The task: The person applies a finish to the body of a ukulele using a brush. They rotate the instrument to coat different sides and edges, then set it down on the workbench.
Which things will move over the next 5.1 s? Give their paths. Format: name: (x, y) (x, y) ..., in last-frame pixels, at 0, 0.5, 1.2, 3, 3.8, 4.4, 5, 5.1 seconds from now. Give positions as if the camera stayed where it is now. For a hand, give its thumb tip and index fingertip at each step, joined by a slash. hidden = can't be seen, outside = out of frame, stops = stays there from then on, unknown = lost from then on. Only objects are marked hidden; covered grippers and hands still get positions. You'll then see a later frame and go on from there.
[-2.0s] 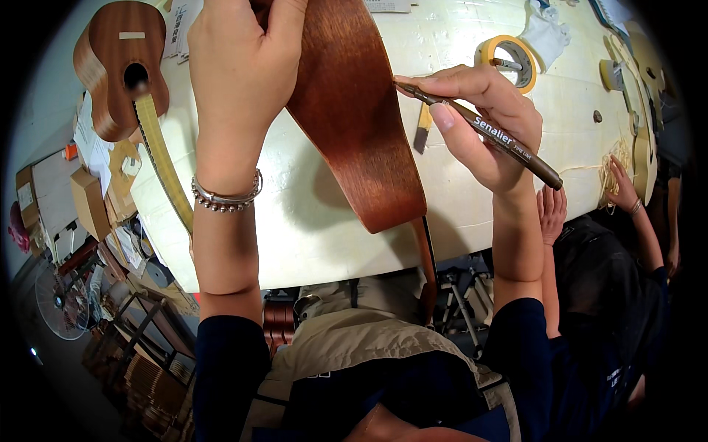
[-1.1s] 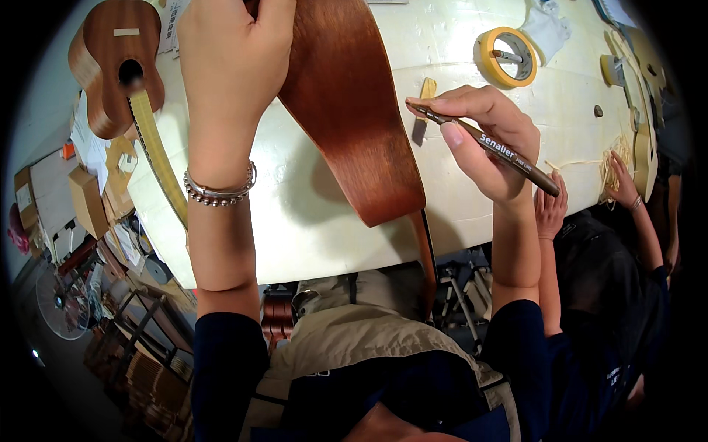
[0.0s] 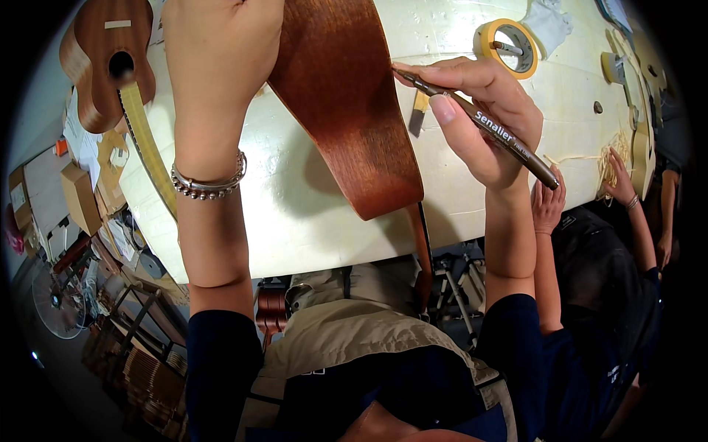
brown Senalier marker pen: (479, 119) (480, 117) (478, 129) stops
right hand: (433, 101)/(426, 77) (431, 100)/(424, 76) (434, 112)/(427, 92) (433, 123)/(424, 99) stops

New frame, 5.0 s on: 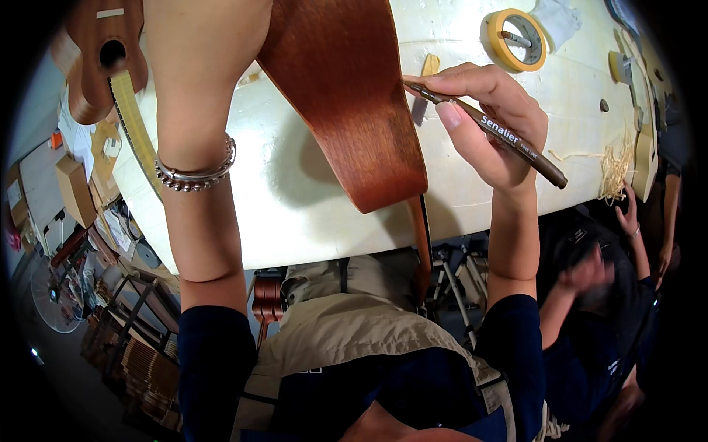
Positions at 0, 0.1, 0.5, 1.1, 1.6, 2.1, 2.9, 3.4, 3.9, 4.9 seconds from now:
reddish-brown wooden ukulele: (353, 102) (352, 102) (352, 101) (348, 103) (344, 110) (373, 171) (373, 171) (373, 171) (373, 171) (374, 153)
brown Senalier marker pen: (487, 124) (485, 125) (486, 122) (485, 125) (524, 178) (482, 314) (569, 382) (605, 321) (637, 297) (489, 208)
small brown pen cap: hidden hidden hidden hidden hidden (333, 265) (325, 251) (218, 176) (170, 69) (193, 57)
left hand: outside outside outside outside outside (347, 270)/(343, 257) (349, 266)/(329, 247) (289, 163)/(238, 157) (341, 55)/(210, 36) (300, 21)/(237, 30)
right hand: (439, 108)/(431, 86) (439, 109)/(431, 87) (442, 108)/(433, 86) (441, 111)/(429, 90) (499, 159)/(495, 137) (480, 307)/(484, 276) (570, 399)/(581, 364) (621, 321)/(620, 289) (643, 272)/(643, 253) (458, 190)/(454, 170)

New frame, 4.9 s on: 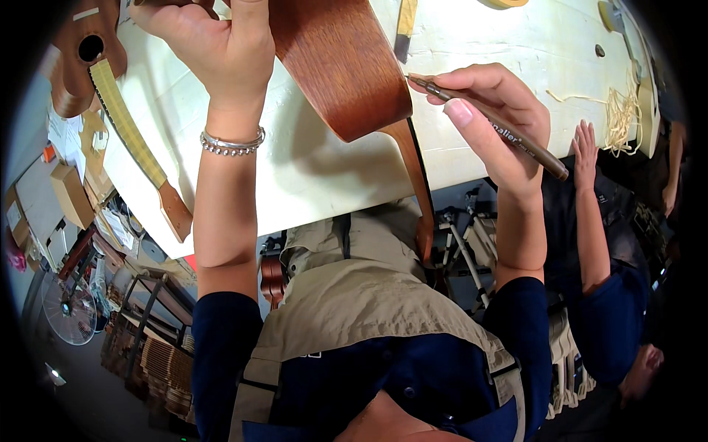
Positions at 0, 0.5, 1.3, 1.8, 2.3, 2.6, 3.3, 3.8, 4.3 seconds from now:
reddish-brown wooden ukulele: (348, 72) (349, 70) (348, 72) (348, 72) (347, 73) (356, 87) (356, 87) (356, 87) (296, 50)
brown Senalier marker pen: (490, 122) (492, 116) (494, 116) (494, 120) (508, 141) (543, 212) (504, 325) (525, 217) (547, 118)
small brown pen cap: (153, 2) (157, 1) outside outside (156, 1) (209, 210) (433, 276) hidden hidden
left hand: outside outside outside outside outside (241, 186)/(237, 149) (424, 277)/(428, 276) (468, 225)/(471, 200) (369, 117)/(351, 115)
right hand: (451, 104)/(443, 82) (448, 96)/(436, 83) (449, 97)/(439, 86) (449, 102)/(439, 91) (474, 125)/(465, 111) (561, 201)/(511, 168) (540, 322)/(470, 302) (531, 199)/(505, 198) (542, 110)/(532, 98)

